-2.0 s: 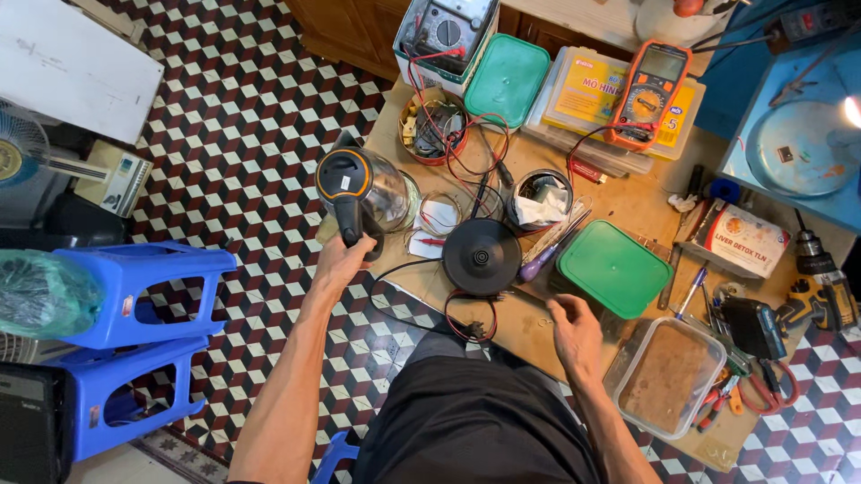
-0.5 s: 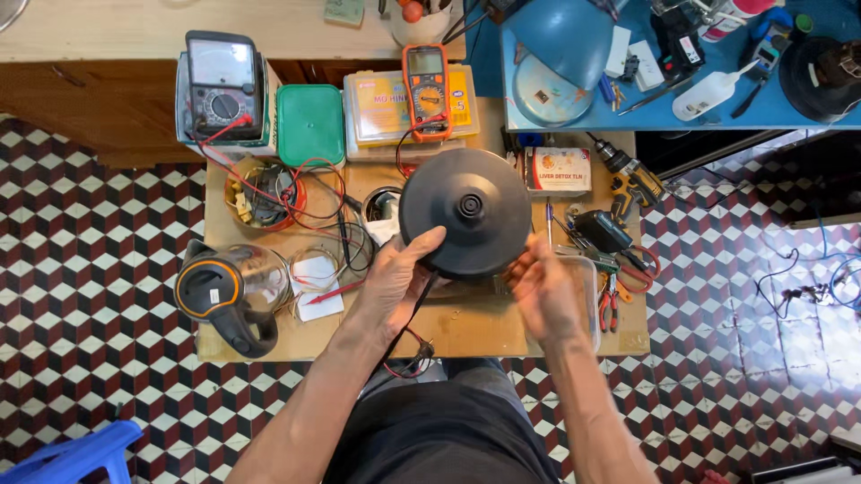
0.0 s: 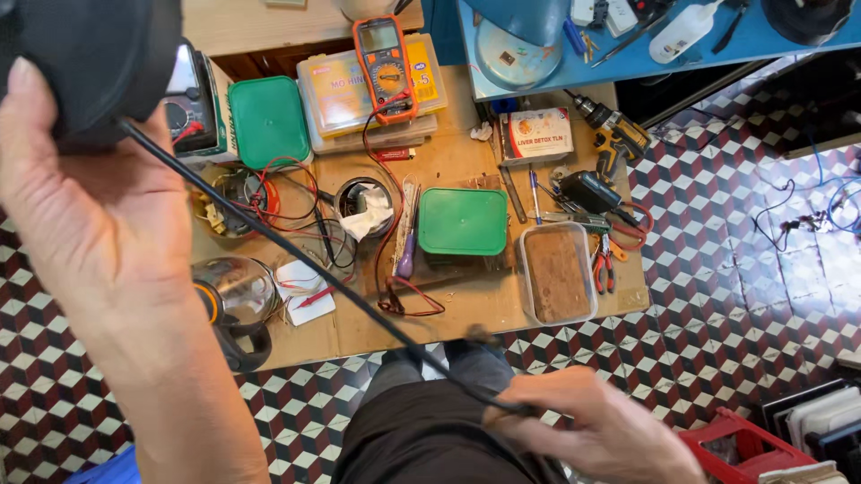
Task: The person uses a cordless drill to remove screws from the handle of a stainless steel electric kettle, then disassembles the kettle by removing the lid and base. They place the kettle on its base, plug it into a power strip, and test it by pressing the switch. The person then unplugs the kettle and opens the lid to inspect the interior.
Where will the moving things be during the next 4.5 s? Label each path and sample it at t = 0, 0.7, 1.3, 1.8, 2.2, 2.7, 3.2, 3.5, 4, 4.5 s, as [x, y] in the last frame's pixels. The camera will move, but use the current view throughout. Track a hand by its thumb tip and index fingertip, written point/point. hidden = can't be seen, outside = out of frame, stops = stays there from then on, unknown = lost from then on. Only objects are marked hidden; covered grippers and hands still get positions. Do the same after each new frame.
round black kettle power base: [83, 60] [307, 155] [416, 154] [423, 154] [425, 152] [421, 155] [421, 156] [422, 156] [422, 162] [434, 224]
black power cord with plug: [518, 407] [535, 283] [584, 160] stops
left hand: [38, 85]/[46, 50] [319, 193]/[308, 173] [411, 172]/[413, 163] [420, 159]/[420, 155] [422, 153]/[421, 151] [423, 153]/[421, 153] [425, 153]/[419, 153] [422, 158]/[419, 157] [418, 168]/[419, 167] [430, 248]/[428, 274]
right hand: [501, 425]/[490, 413] [533, 272]/[527, 253] [446, 144]/[442, 128] [456, 153]/[456, 145] [458, 149]/[459, 142] [454, 154]/[450, 148] [451, 157]/[451, 148] [452, 153]/[453, 144] [452, 155]/[451, 147] [450, 203]/[454, 188]

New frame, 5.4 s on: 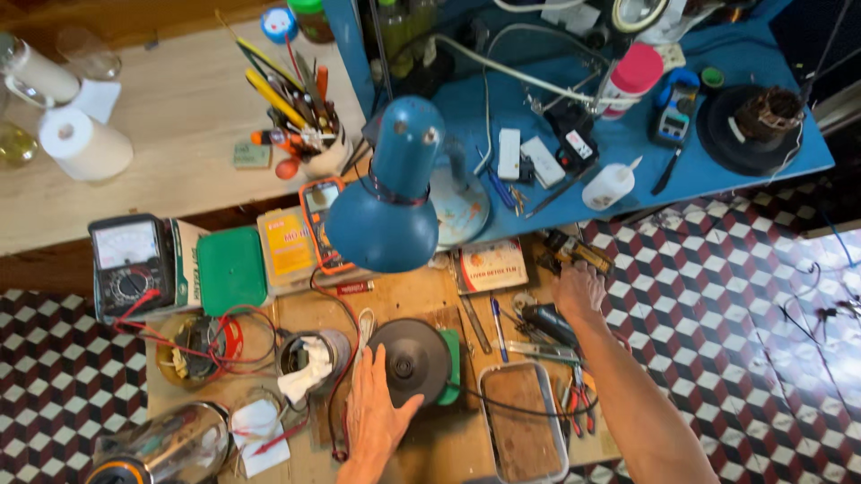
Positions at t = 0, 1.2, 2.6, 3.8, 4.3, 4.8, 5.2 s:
black power cord with plug: [572, 266] [487, 130] [407, 108] [418, 133] [432, 139] [534, 216] [548, 264]
left hand: [416, 397]/[380, 344] [424, 385]/[407, 367] [404, 159]/[372, 137] [413, 172]/[392, 125] [425, 183]/[401, 142] [364, 218]/[359, 199] [393, 409]/[382, 390]
right hand: [554, 277]/[564, 263] [515, 141]/[524, 121] [419, 116]/[425, 109] [424, 142]/[434, 137] [425, 148]/[441, 140] [592, 209]/[572, 218] [478, 339]/[481, 333]

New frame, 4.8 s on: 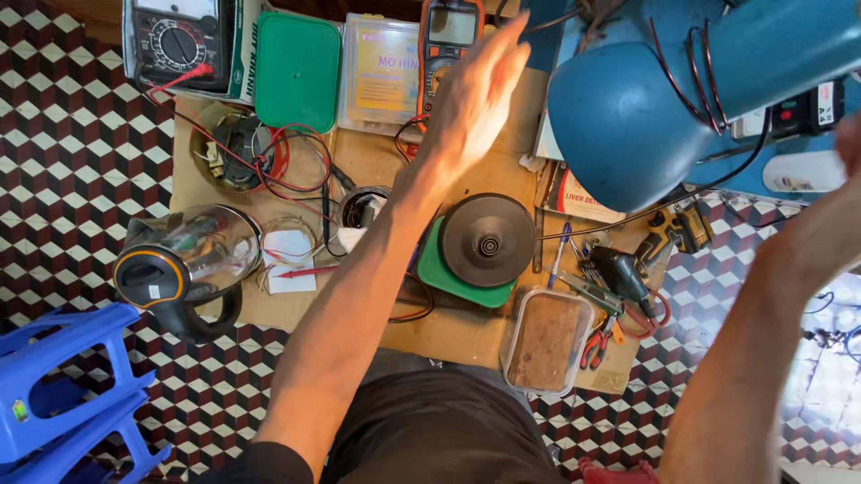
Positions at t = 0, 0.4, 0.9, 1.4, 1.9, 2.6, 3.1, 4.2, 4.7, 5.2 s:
steel electric kettle with black handle: [187, 262] [187, 262] [187, 262] [187, 262] [172, 232] [422, 282] [495, 254] [508, 253] [501, 240] [509, 246]
black power cord with plug: [740, 167] [660, 212] [557, 253] [765, 154] stops
left hand: [515, 71]/[516, 38] [430, 294]/[421, 270] [446, 278]/[427, 255] [187, 387]/[186, 371] [217, 392]/[201, 367] [260, 360]/[248, 334] [379, 351]/[369, 325] [531, 389]/[472, 306] [530, 342]/[538, 264] [528, 339]/[552, 263]
right hand: [852, 196]/[791, 190] [539, 256]/[539, 249] [529, 274]/[535, 266] [429, 345]/[437, 321] [150, 335]/[178, 307] [433, 465]/[440, 427] [534, 380]/[538, 350] [581, 365]/[592, 323] [591, 345]/[600, 303] [587, 362]/[599, 319]

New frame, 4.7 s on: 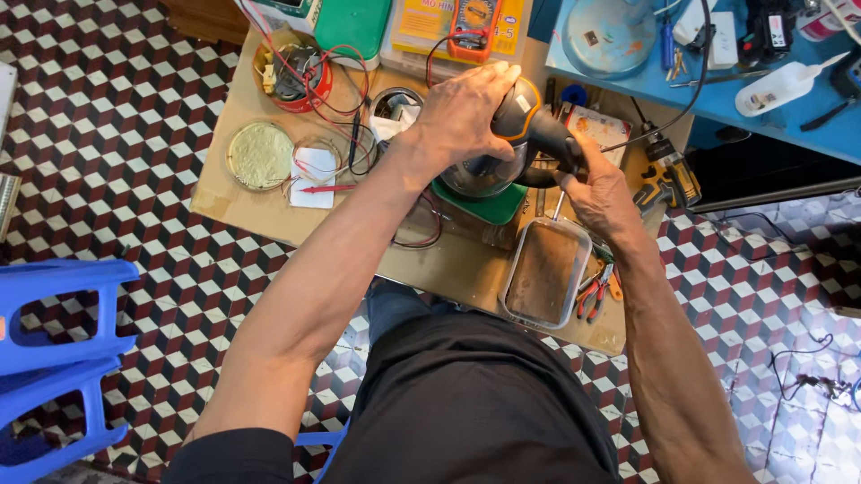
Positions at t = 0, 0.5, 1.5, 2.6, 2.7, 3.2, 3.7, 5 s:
right hand: [556, 175]/[562, 133] [554, 192]/[562, 147] [579, 161]/[564, 152] [587, 169]/[570, 158] [586, 169]/[569, 158] [584, 165]/[565, 156] [585, 161]/[567, 158] [598, 166]/[581, 167]

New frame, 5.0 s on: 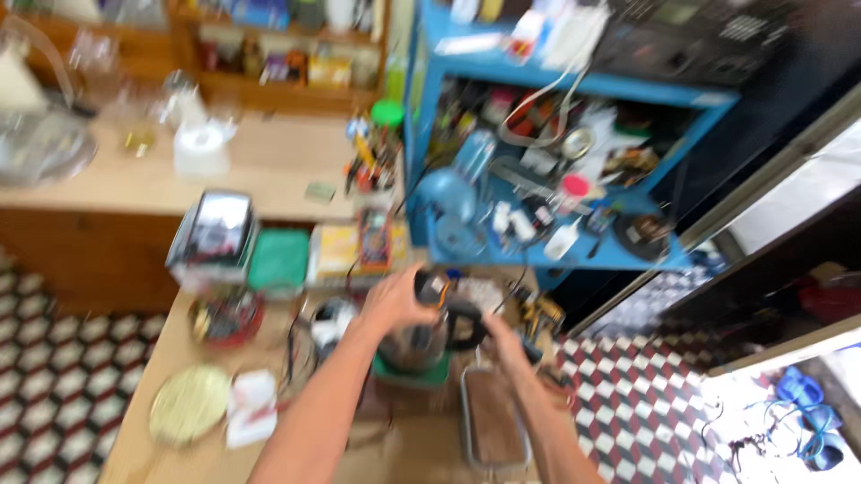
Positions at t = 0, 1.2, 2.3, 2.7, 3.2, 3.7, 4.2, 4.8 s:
left hand: [434, 320]/[418, 264] [435, 333]/[416, 274] [433, 337]/[413, 276] [433, 336]/[414, 275] [433, 335]/[414, 277] [441, 319]/[415, 261] outside [386, 467]/[373, 447]
right hand: [490, 316]/[479, 322] [481, 321]/[469, 324] [491, 325]/[475, 327] [488, 328]/[476, 327] [488, 329]/[474, 327] [515, 332]/[501, 329] [512, 417]/[501, 421] [489, 382]/[480, 386]

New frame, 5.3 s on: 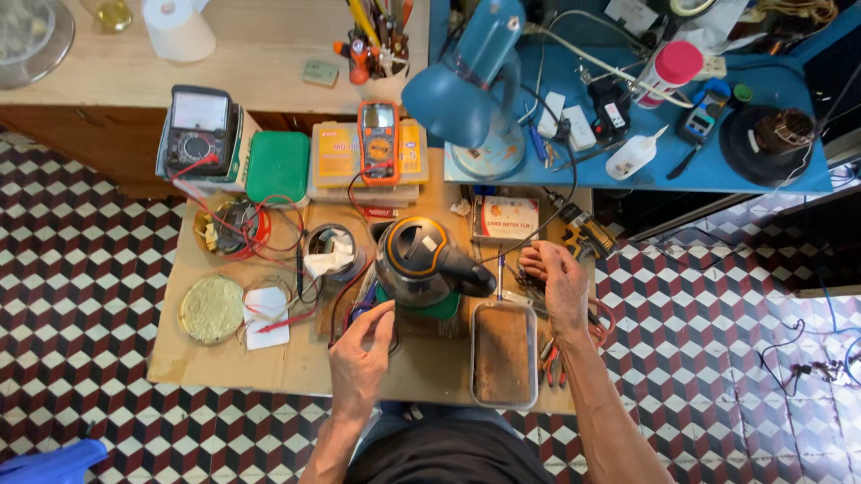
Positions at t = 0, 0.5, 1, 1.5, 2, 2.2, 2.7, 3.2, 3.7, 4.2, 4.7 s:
black power cord with plug: [572, 175] [545, 123] [561, 167] [542, 119] [490, 102] [491, 113] [475, 107] [479, 110] [497, 120] [604, 137] [682, 200]
left hand: [389, 321]/[388, 307] [394, 160]/[384, 141] [407, 159]/[404, 142] [405, 115]/[400, 103] [432, 79]/[429, 66] [442, 72]/[443, 73] [466, 52]/[460, 86] [469, 56]/[464, 85] [468, 50]/[461, 80] [465, 51]/[449, 81] [368, 130]/[358, 125]
right hand: [546, 244]/[532, 245] [551, 114]/[538, 116] [532, 155]/[524, 158] [550, 88]/[538, 97] [472, 67]/[482, 70] [470, 88]/[484, 94] [462, 76]/[473, 87] [464, 79]/[470, 92] [479, 82]/[484, 89] [598, 97]/[601, 105] [710, 186]/[708, 186]

